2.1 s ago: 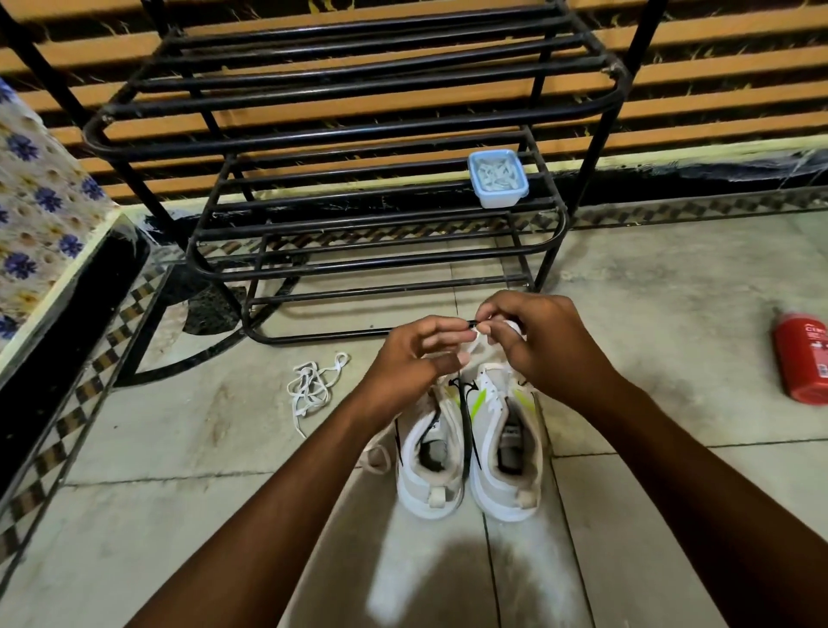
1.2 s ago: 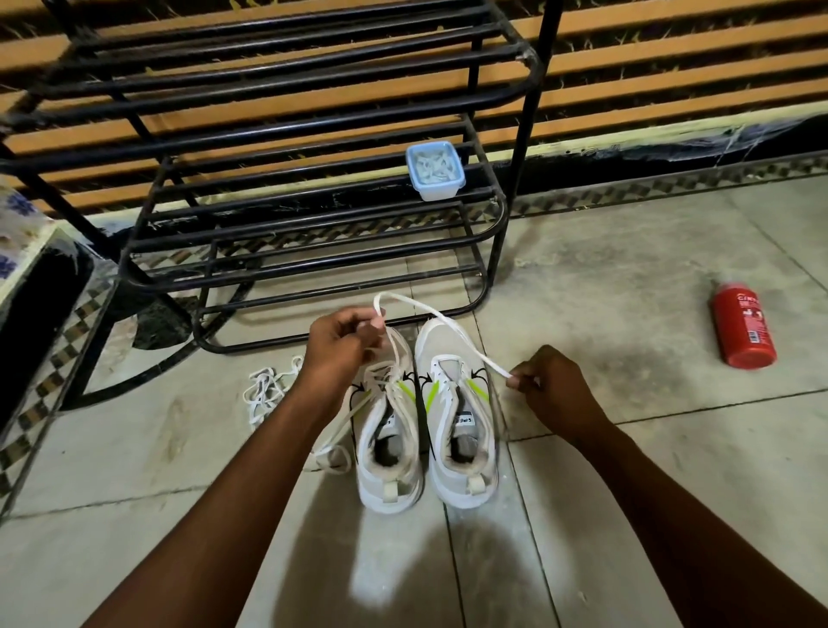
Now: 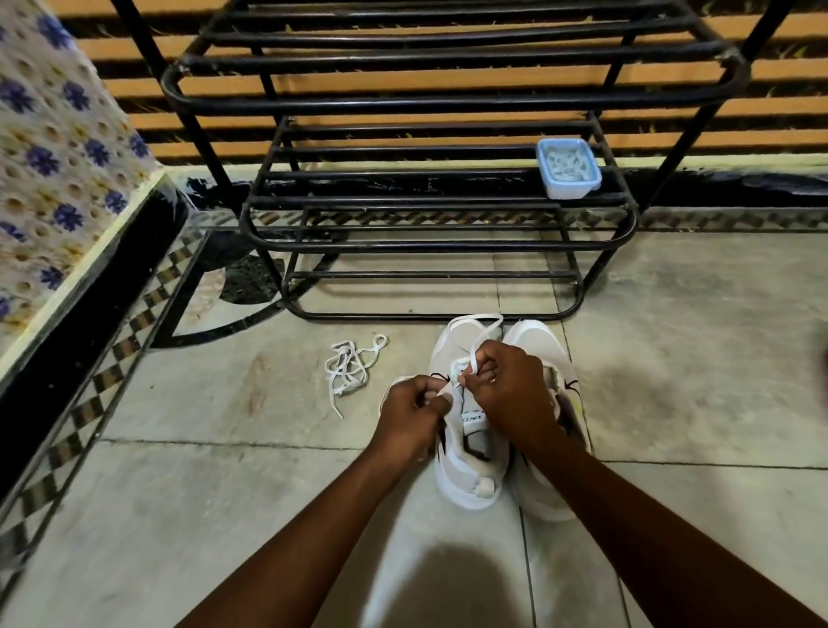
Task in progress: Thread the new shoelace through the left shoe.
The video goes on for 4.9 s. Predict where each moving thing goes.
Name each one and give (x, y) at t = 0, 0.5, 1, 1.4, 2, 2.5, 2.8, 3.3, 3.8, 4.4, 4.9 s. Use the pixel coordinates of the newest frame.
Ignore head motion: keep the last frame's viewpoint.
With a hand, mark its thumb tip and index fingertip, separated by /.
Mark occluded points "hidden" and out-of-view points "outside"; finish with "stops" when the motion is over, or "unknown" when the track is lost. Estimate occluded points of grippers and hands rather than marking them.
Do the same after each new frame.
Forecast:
white shoelace: (479, 339) (464, 347) (471, 345) (448, 375) (446, 384) (446, 378) (442, 377) (447, 396) (458, 361) (447, 342) (454, 352)
left hand: (444, 395)/(447, 395) (450, 392)/(451, 395) (449, 381)/(458, 390) (411, 381)/(422, 370) (439, 372)/(432, 373) (438, 358)/(419, 359) (437, 338)/(431, 338) (416, 417)/(431, 419) (446, 352)/(460, 357) (374, 378)/(379, 385) (411, 387)/(409, 391)
right hand: (464, 374)/(482, 378) (460, 386)/(472, 381) (469, 383)/(476, 381) (472, 427)/(480, 426) (480, 443)/(479, 424) (484, 446)/(479, 423) (486, 446)/(483, 421) (490, 443)/(489, 413) (464, 383)/(463, 334) (509, 315)/(509, 327) (510, 360)/(516, 351)

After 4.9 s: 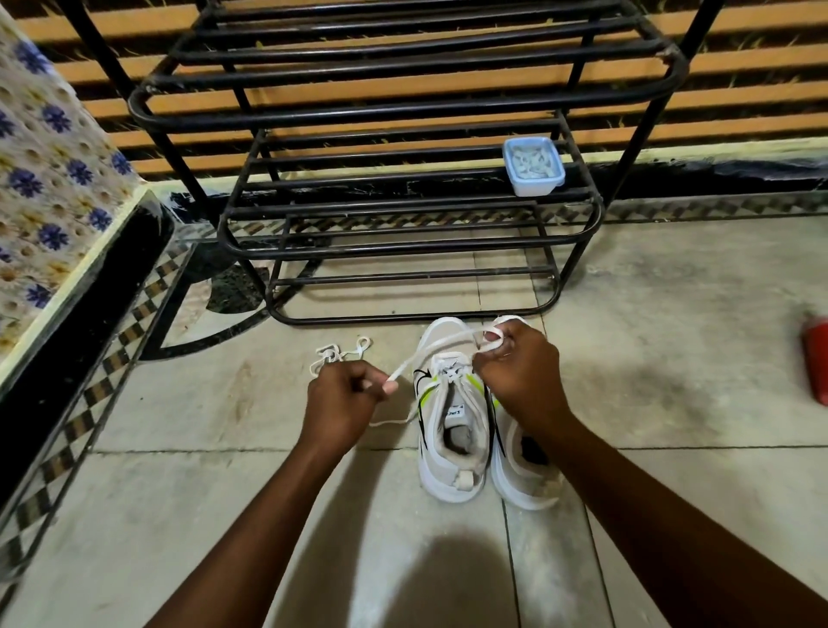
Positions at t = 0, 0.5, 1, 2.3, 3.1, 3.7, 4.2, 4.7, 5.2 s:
white shoelace: (430, 350) (440, 356) (450, 361) (454, 362) (465, 358) (469, 370) (476, 364) (494, 330) (493, 340)
left hand: (391, 386)/(388, 390) (431, 366)/(425, 367) (451, 377)/(444, 379) (465, 393)/(452, 381) (467, 407)/(448, 383) (473, 407)/(452, 383) (457, 394)/(446, 373) (474, 337)/(478, 348) (441, 330)/(451, 333)
right hand: (484, 355)/(490, 346) (457, 400)/(475, 320) (481, 388)/(489, 354) (497, 373)/(480, 346) (481, 339)/(483, 339) (510, 364)/(505, 365) (488, 345)/(489, 349) (531, 333)/(531, 337) (602, 385)/(586, 381)

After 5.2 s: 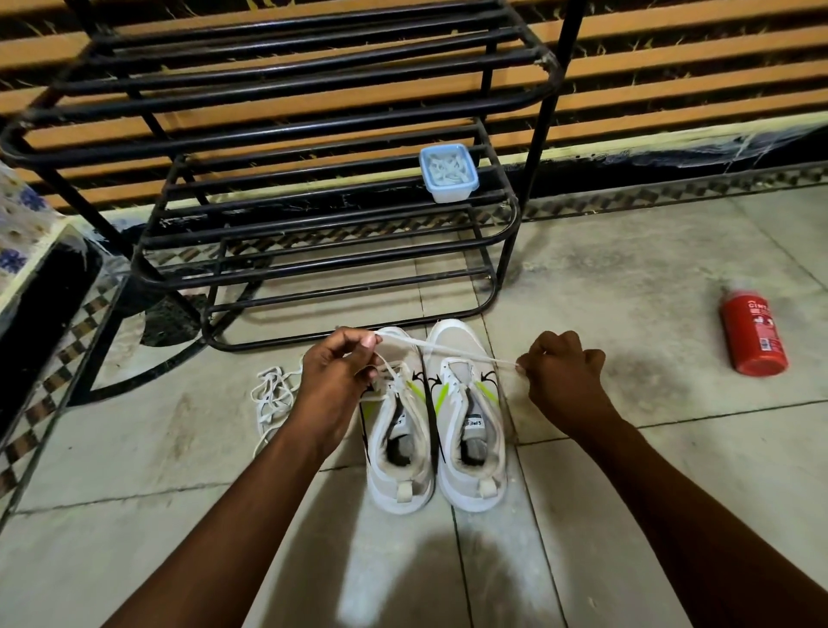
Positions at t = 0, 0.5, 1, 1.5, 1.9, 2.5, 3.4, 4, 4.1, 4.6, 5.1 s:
white shoelace: (427, 346) (426, 351) (384, 375) (360, 406) (358, 399) (367, 397) (371, 386) (361, 393) (360, 400) (359, 399) (371, 399)
left hand: (371, 342)/(381, 344) (395, 413)/(382, 384) (373, 416)/(371, 415) (371, 418)/(365, 428) (375, 411)/(374, 407) (379, 414)/(370, 416) (349, 399)/(357, 396) (344, 387)/(346, 383) (353, 392)/(359, 395) (334, 368)/(342, 378) (365, 405)/(371, 404)
right hand: (539, 378)/(523, 376) (470, 361)/(476, 361) (390, 391)/(392, 387) (388, 405)/(380, 402) (371, 406)/(366, 401) (377, 404)/(375, 390) (419, 443)/(410, 429) (423, 466)/(415, 439) (422, 466)/(414, 438) (419, 462)/(411, 441) (424, 456)/(414, 436)

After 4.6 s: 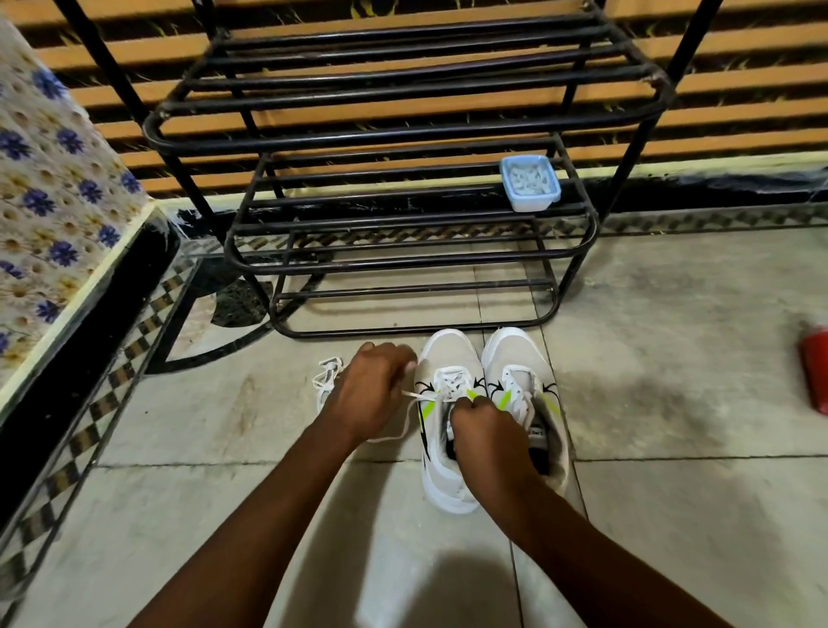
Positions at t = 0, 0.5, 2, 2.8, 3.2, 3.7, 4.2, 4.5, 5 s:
white shoelace: (426, 396) (433, 398) (403, 382) (455, 388) (467, 391) (467, 394) (459, 388) (462, 387) (471, 397)
left hand: (405, 363)/(409, 374) (426, 403)/(432, 402) (345, 431)/(348, 437) (456, 403)/(454, 401) (462, 400)/(465, 408) (461, 409)/(467, 413) (464, 409)/(454, 404) (473, 423)/(452, 376) (473, 420)/(454, 375)
right hand: (477, 466)/(472, 443) (483, 460)/(476, 439) (462, 333)/(467, 343) (479, 407)/(477, 396) (487, 409)/(482, 394) (475, 412)/(477, 402) (491, 399)/(477, 398) (498, 390)/(495, 385) (500, 403)/(496, 404)

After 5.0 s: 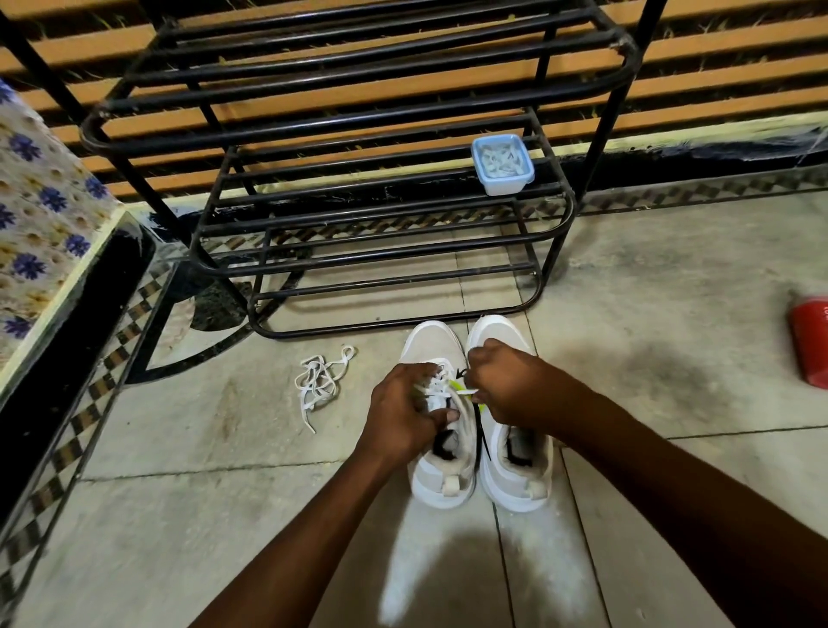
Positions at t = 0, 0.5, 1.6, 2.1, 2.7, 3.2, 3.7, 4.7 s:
white shoelace: (453, 390) (467, 388) (437, 385) (437, 372) (440, 354) (464, 309) (463, 278) (448, 283)
left hand: (456, 413)/(435, 368) (454, 416)/(434, 375) (425, 391)/(415, 397) (409, 348)/(410, 355) (380, 274)/(407, 292) (395, 231)/(404, 260) (406, 188)/(414, 199) (414, 178)/(419, 183)
right hand: (483, 394)/(478, 395) (494, 349)/(487, 351) (455, 387)/(477, 402) (461, 355)/(448, 362) (494, 282)/(457, 285) (465, 212)/(460, 245) (476, 147)/(464, 171) (439, 117)/(428, 131)

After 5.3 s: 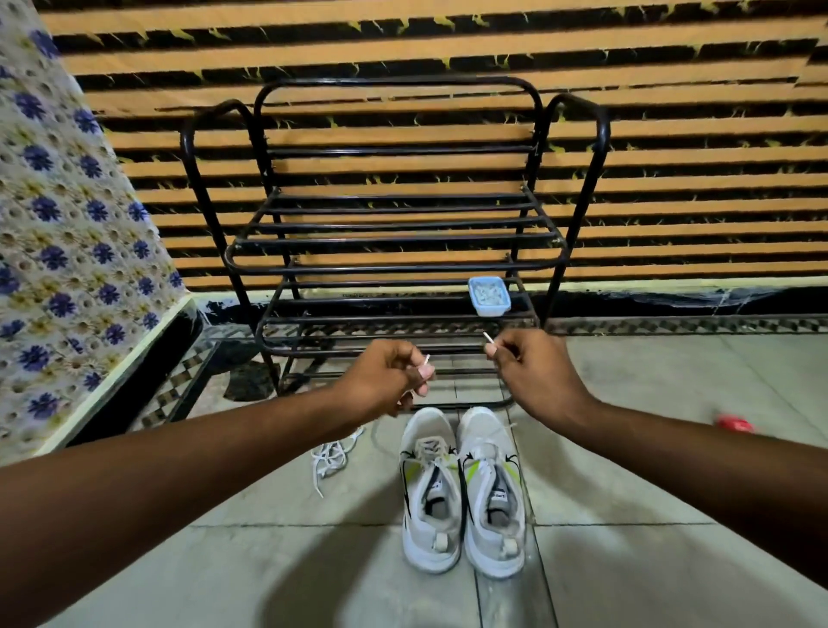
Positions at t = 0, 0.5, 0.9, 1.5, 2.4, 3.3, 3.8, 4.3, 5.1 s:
white shoelace: (432, 440) (446, 461) (462, 459) (444, 467) (420, 458) (446, 368) stops
left hand: (425, 368)/(423, 381) (429, 455)/(433, 459) (435, 459)/(420, 464) (425, 468)/(418, 463) (395, 416)/(406, 420) (419, 301)/(421, 300) (435, 303)/(434, 298) stops
right hand: (491, 344)/(503, 368) (464, 450)/(466, 460) (451, 515)/(455, 502) (450, 524)/(449, 508) (453, 446)/(454, 458) (443, 294)/(442, 292) (453, 299)/(466, 281) stops

